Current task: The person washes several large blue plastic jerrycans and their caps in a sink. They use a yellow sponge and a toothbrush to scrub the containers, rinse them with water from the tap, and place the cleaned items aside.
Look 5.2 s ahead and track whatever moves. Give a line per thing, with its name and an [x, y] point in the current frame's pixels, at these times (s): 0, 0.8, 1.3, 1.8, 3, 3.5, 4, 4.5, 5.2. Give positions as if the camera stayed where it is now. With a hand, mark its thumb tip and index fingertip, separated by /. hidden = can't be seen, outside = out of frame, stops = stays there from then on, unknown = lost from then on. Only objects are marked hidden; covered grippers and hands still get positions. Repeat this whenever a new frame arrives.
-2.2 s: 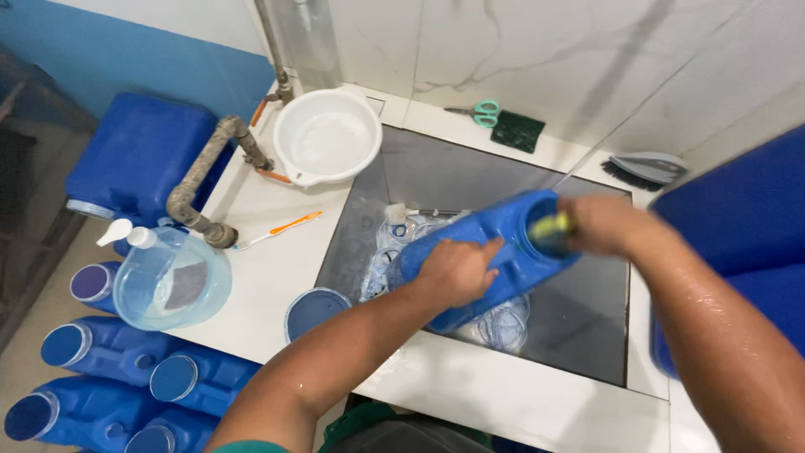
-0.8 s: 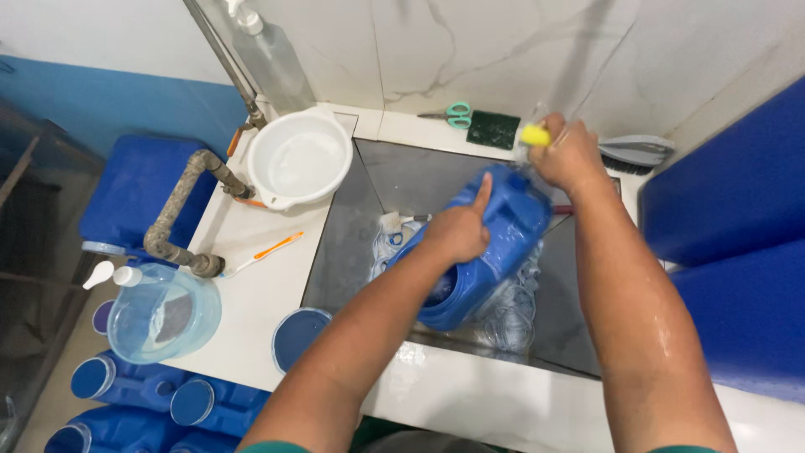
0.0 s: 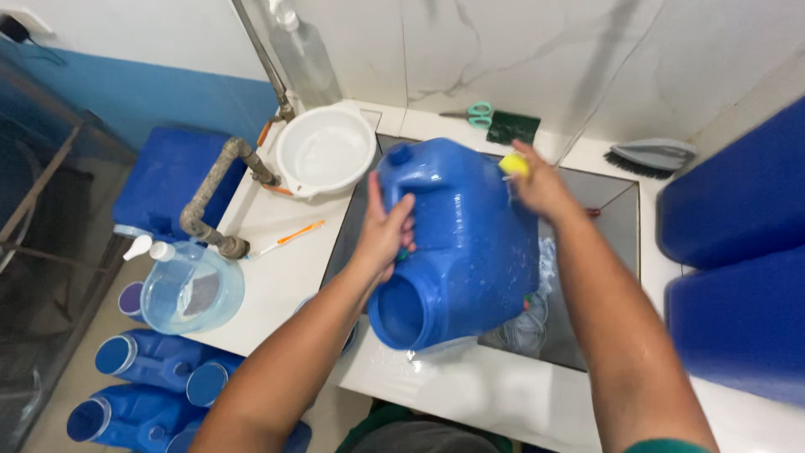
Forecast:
large blue jerrycan with spigot: [455, 242] [517, 259] [469, 248] [503, 238] [516, 255] [517, 259] [583, 278] [570, 272] [465, 245]
yellow and green sponge: [513, 165] [559, 135] [337, 155] [320, 151] stops
left hand: [416, 209]/[377, 180] [525, 242]/[551, 227] [508, 277]/[504, 221] [539, 214]/[522, 194] [555, 196]/[540, 191] [566, 190]/[557, 188] [519, 156]/[522, 153] [483, 176]/[480, 167] [472, 202]/[475, 197]
right hand: [516, 177]/[519, 152] [542, 139]/[554, 131] [355, 150]/[355, 107] [541, 138]/[539, 140] [537, 237]/[559, 233] [551, 247]/[571, 243] [652, 337]/[657, 338] [662, 349]/[669, 352] [575, 195]/[576, 189]

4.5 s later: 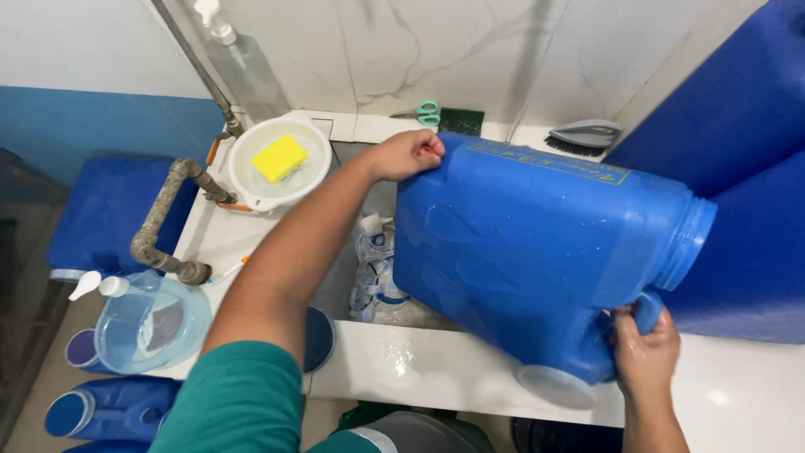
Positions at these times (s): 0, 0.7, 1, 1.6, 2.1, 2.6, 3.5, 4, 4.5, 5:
large blue jerrycan with spigot: [535, 245] [437, 232] [451, 245] [397, 251] [392, 258] [409, 229] [408, 239] [407, 245] [404, 241] [402, 248]
yellow and green sponge: [279, 157] [279, 157] [279, 157] [279, 157] [292, 160] [479, 113] [457, 208] [472, 227] [467, 224] [463, 214]
left hand: [446, 164]/[442, 157] [438, 190]/[441, 185] [469, 198]/[470, 196] [464, 260]/[463, 255] [464, 272]/[468, 254] [446, 241]/[435, 185] unknown
right hand: [621, 305]/[627, 307] [531, 175]/[532, 170] [505, 134]/[500, 128] [348, 156]/[341, 143] [309, 157]/[294, 140] [470, 118]/[484, 102] [473, 186]/[453, 205] [469, 205]/[464, 220] [470, 210]/[472, 222] [473, 219]/[474, 217]

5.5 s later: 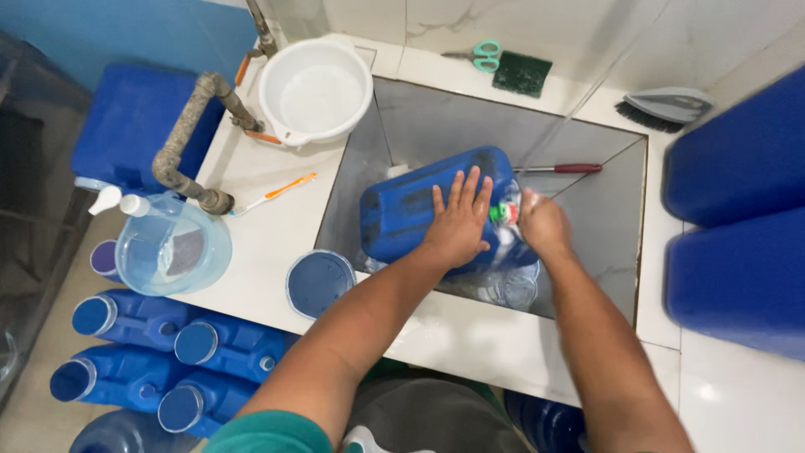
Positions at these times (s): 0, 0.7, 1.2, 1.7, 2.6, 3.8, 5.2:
large blue jerrycan with spigot: [440, 211] [431, 200] [444, 185] [483, 182] [501, 190] [445, 190] [504, 179]
yellow and green sponge: [517, 208] [315, 84] stops
orange and white toothbrush: [274, 193] [274, 193] [274, 193] [274, 193] [274, 193] [274, 193] [577, 58]
left hand: [489, 248]/[487, 178] [496, 227]/[505, 191] [494, 168]/[502, 153] [531, 152]/[531, 147] [538, 168]/[545, 135] [536, 194]/[547, 162] [539, 155]/[540, 110]
right hand: [531, 184]/[530, 203] [443, 78]/[440, 65] [554, 103]/[546, 96] [585, 70]/[580, 56] [576, 78]/[574, 75] [435, 50]/[453, 66] [583, 55]/[574, 58]

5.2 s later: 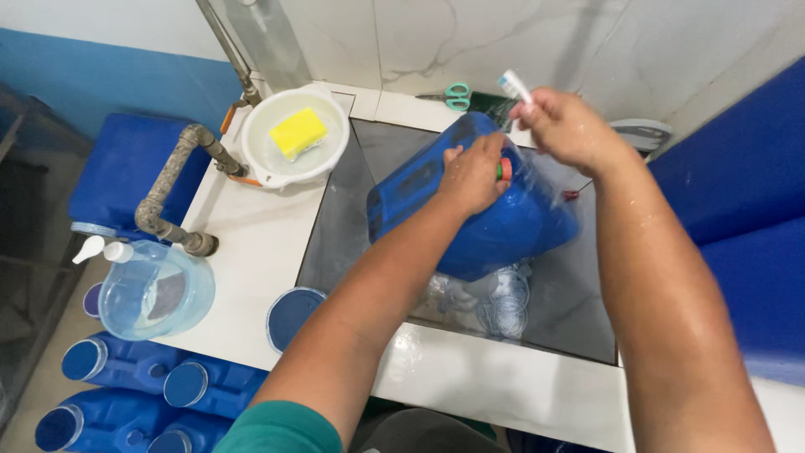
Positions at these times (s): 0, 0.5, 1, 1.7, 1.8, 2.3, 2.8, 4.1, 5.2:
large blue jerrycan with spigot: [478, 208] [479, 210] [477, 211] [479, 209] [478, 210] [471, 209] [461, 200] [462, 204] [469, 206]
orange and white toothbrush: [526, 97] [572, 141] [575, 147] [550, 108] [534, 106] [550, 120] [569, 108] [567, 125] [622, 152]
left hand: [509, 184]/[506, 143] [506, 184]/[498, 126] [504, 197]/[494, 125] [482, 189]/[485, 124] [483, 185]/[485, 123] [486, 179]/[485, 124] [473, 178]/[480, 145] [493, 202]/[494, 147] [429, 187]/[422, 172]
right hand: [537, 93]/[531, 95] [525, 125]/[534, 138] [508, 162]/[530, 161] [530, 111]/[539, 120] [534, 110]/[536, 114] [539, 94]/[532, 90] [556, 90]/[556, 85] [556, 103]/[546, 97] [605, 116]/[596, 123]

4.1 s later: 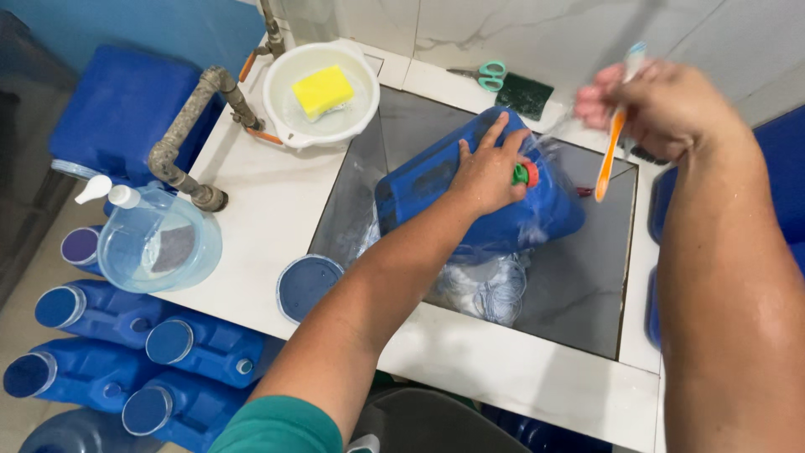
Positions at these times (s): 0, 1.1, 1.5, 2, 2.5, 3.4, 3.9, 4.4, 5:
large blue jerrycan with spigot: [484, 191] [493, 195] [489, 207] [487, 212] [465, 205] [521, 230] [485, 214] [437, 214] [509, 227]
orange and white toothbrush: [618, 122] [656, 157] [600, 250] [538, 161] [528, 136] [565, 130] [384, 163] [277, 173] [277, 173]
left hand: [518, 193]/[527, 136] [453, 170]/[449, 153] [386, 161]/[374, 147] [525, 192]/[513, 136] [476, 175]/[461, 157] [553, 234]/[543, 205] [498, 219]/[485, 186] [451, 198]/[437, 164] [544, 236]/[531, 207]
right hand: [605, 98]/[594, 90] [645, 117]/[632, 124] [611, 206]/[591, 220] [526, 116]/[519, 131] [519, 132]/[535, 128] [584, 71]/[570, 80] [368, 172]/[363, 150] [422, 110]/[419, 90] [573, 101]/[572, 94]

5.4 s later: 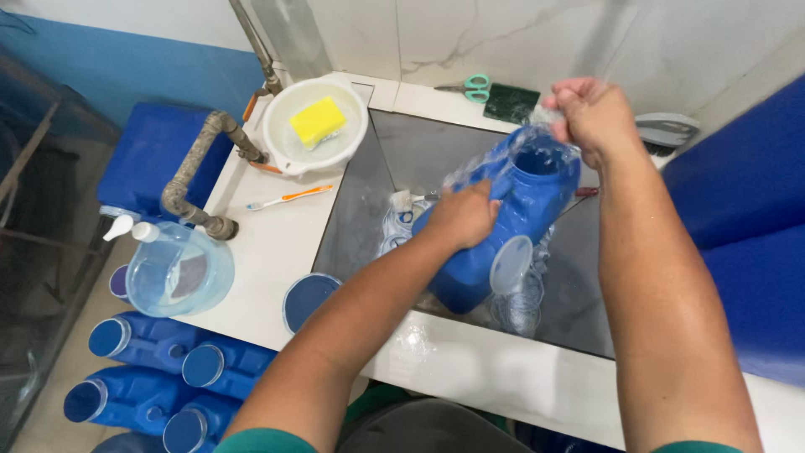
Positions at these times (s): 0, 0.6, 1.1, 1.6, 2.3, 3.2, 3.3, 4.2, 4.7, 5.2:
large blue jerrycan with spigot: [497, 220] [498, 224] [481, 214] [495, 88] [494, 108] [520, 207] [523, 207] [524, 223] [519, 216] [514, 219]
left hand: [495, 208]/[482, 191] [524, 261]/[508, 208] [468, 193]/[457, 178] [319, 177]/[355, 178] [321, 236]/[317, 147] [508, 236]/[497, 141] [519, 233]/[508, 138] [525, 248]/[526, 150] [517, 244]/[512, 149] [512, 243]/[508, 147]
right hand: [552, 99]/[546, 107] [500, 139]/[501, 159] [496, 158]/[522, 170] outside [493, 174]/[492, 174] [564, 65]/[557, 56] [563, 74]/[552, 68] [530, 129]/[543, 99] [522, 95]/[530, 111] [528, 93]/[528, 95]

